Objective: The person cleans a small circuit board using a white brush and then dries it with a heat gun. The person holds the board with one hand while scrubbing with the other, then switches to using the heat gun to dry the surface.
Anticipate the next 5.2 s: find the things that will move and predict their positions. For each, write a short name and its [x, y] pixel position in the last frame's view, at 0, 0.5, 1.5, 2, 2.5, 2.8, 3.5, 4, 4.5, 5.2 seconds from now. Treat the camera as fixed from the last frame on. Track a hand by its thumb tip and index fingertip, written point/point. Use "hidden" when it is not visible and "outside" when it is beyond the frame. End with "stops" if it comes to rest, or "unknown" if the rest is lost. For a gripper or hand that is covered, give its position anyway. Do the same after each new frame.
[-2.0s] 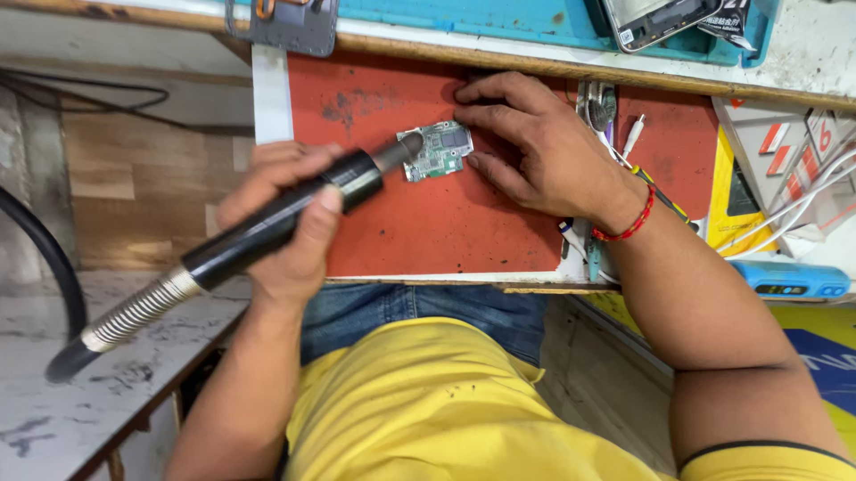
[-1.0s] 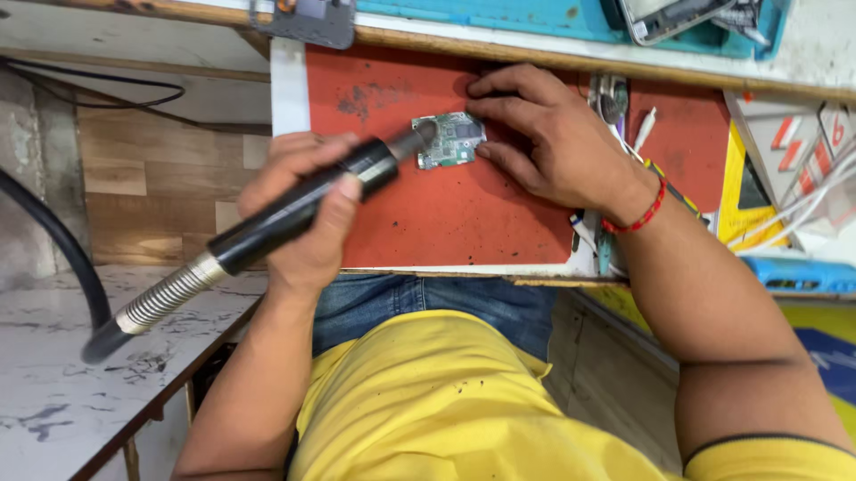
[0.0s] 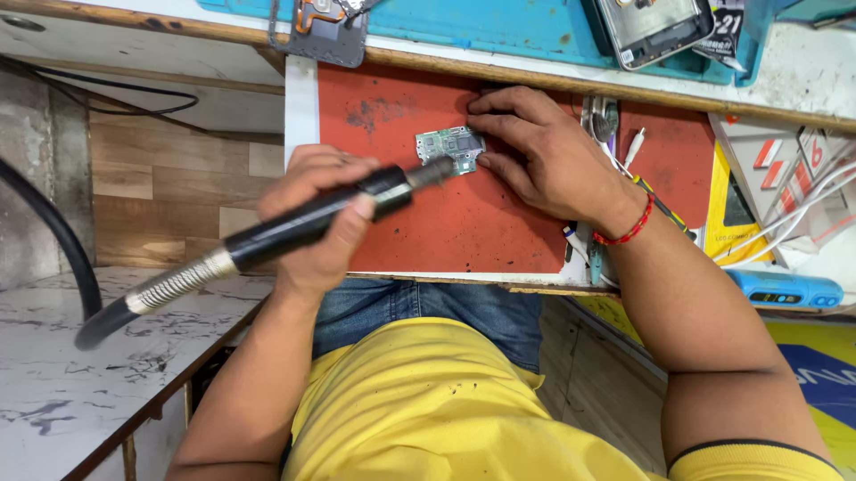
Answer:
black heat gun: [297, 228] [283, 233] [299, 241] [283, 230] [280, 233] [280, 219] [303, 238] [317, 251] [302, 246] [282, 235]
small green circuit board: [449, 150] [444, 150] [443, 149] [453, 154] [454, 158] [449, 146] [438, 154] [436, 163] stops
left hand: [367, 195]/[358, 168] [352, 196]/[345, 170] [374, 208]/[361, 175] [357, 197]/[349, 172] [353, 200]/[343, 172] [350, 193]/[338, 160] [366, 203]/[357, 170] [383, 220]/[373, 186] [370, 215]/[358, 186] [350, 206]/[343, 177]
right hand: [485, 163]/[472, 121] [479, 165]/[466, 119] [481, 163]/[468, 121] [469, 186]/[459, 123] [479, 181]/[458, 126] [468, 170]/[467, 109] [474, 169]/[460, 119] [477, 174]/[462, 129] [476, 175]/[463, 130] [478, 171]/[500, 175]

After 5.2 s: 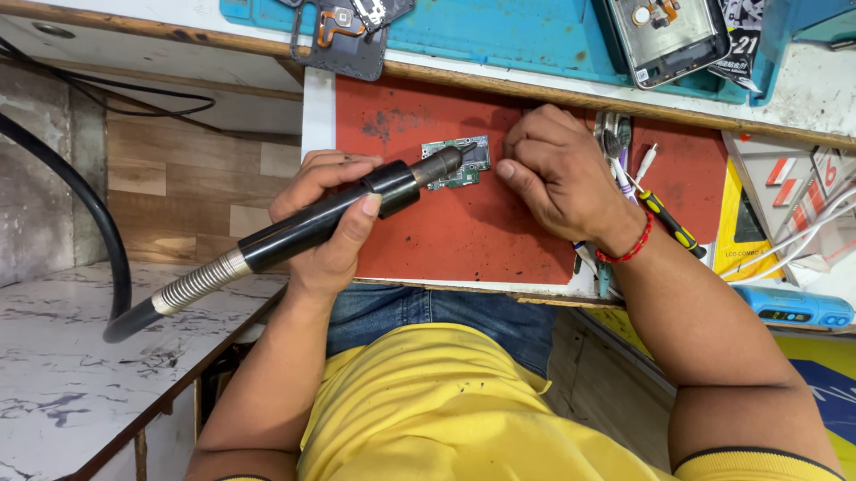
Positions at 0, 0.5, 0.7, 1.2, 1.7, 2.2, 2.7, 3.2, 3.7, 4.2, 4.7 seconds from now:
black heat gun: [310, 227] [326, 232] [327, 235] [325, 232] [312, 229] [311, 227] [309, 234] [306, 225] [288, 226] [303, 224] [313, 227]
small green circuit board: [456, 160] [460, 156] [457, 152] [460, 154] [458, 153] [457, 158] [457, 157] [462, 157] [468, 147] [466, 171] [463, 166]
left hand: [376, 201]/[369, 172] [397, 211]/[388, 181] [397, 208]/[382, 179] [398, 207]/[385, 180] [382, 202]/[371, 176] [383, 202]/[370, 174] [381, 210]/[374, 188] [371, 194]/[363, 171] [348, 189]/[339, 168] [366, 198]/[357, 171] [379, 203]/[368, 174]
right hand: [499, 168]/[520, 172] [510, 157]/[495, 135] [506, 167]/[489, 129] [497, 168]/[490, 128] [495, 161]/[487, 125] [494, 163]/[483, 127] [489, 167]/[481, 124] [490, 161]/[483, 123] [499, 158]/[495, 120] [502, 172]/[488, 135] [498, 170]/[489, 132]

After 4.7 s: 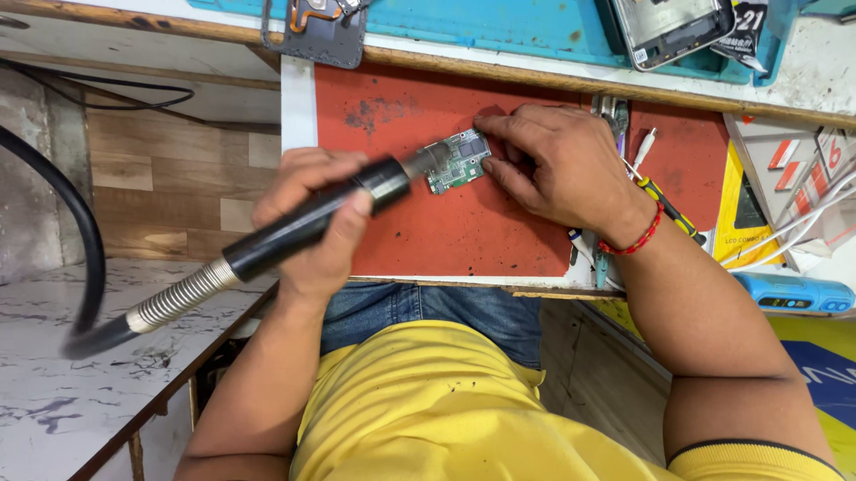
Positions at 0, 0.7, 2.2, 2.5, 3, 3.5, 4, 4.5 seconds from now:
black heat gun: [300, 227] [308, 230] [298, 227] [311, 240] [308, 241] [305, 239] [290, 224] [279, 223]
left hand: [369, 201]/[356, 171] [377, 202]/[361, 172] [368, 198]/[355, 172] [381, 209]/[363, 178] [378, 212]/[363, 181] [381, 210]/[364, 180] [359, 194]/[345, 165] [350, 192]/[341, 167]

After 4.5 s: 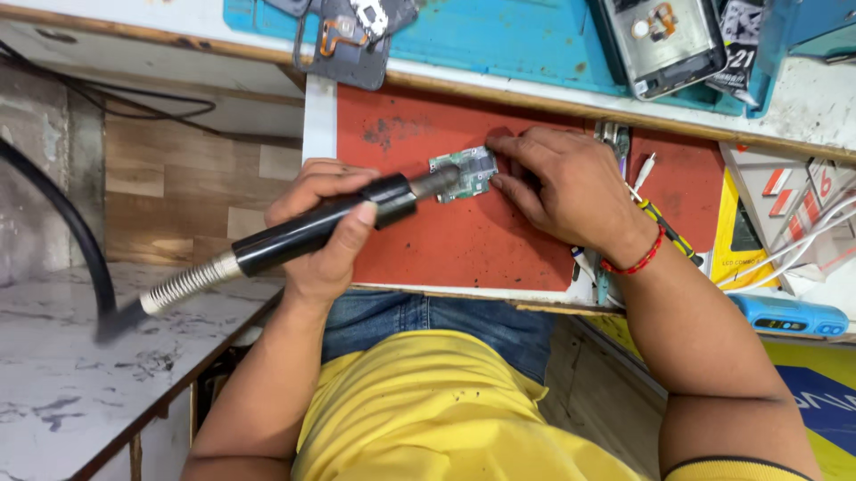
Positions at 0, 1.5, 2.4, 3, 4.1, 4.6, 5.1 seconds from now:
black heat gun: [308, 231] [319, 239] [317, 251] [325, 246] [313, 228] [310, 239] [321, 244]
left hand: [375, 205]/[367, 182] [378, 215]/[372, 192] [374, 216]/[365, 201] [384, 218]/[373, 196] [377, 213]/[364, 189] [372, 213]/[364, 195] [390, 228]/[380, 204]
right hand: [502, 179]/[497, 145] [495, 198]/[495, 161] [498, 193]/[494, 158] [497, 199]/[492, 166] [495, 197]/[493, 163] [494, 193]/[490, 158] [500, 189]/[495, 156]

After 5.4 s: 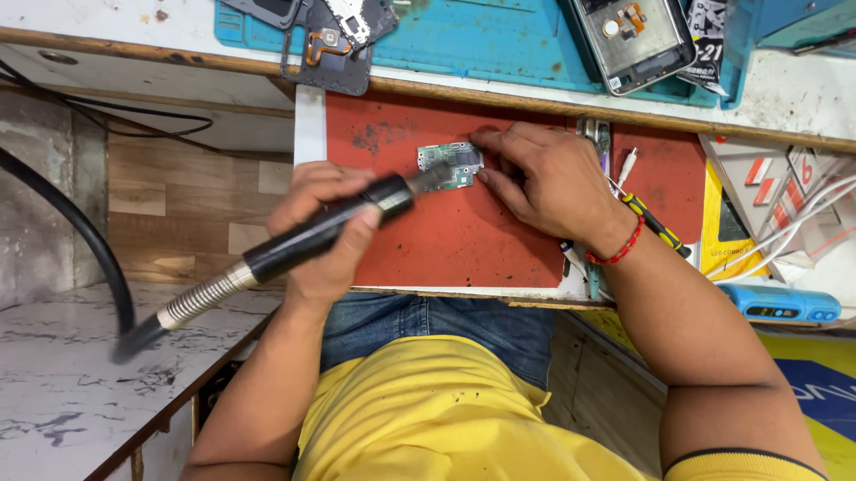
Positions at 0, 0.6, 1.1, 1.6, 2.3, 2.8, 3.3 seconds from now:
left hand: [379, 213]/[366, 191] [368, 206]/[357, 186] [385, 215]/[369, 190] [379, 205]/[366, 184] [357, 202]/[345, 184] [370, 211]/[360, 191] [375, 213]/[361, 190]

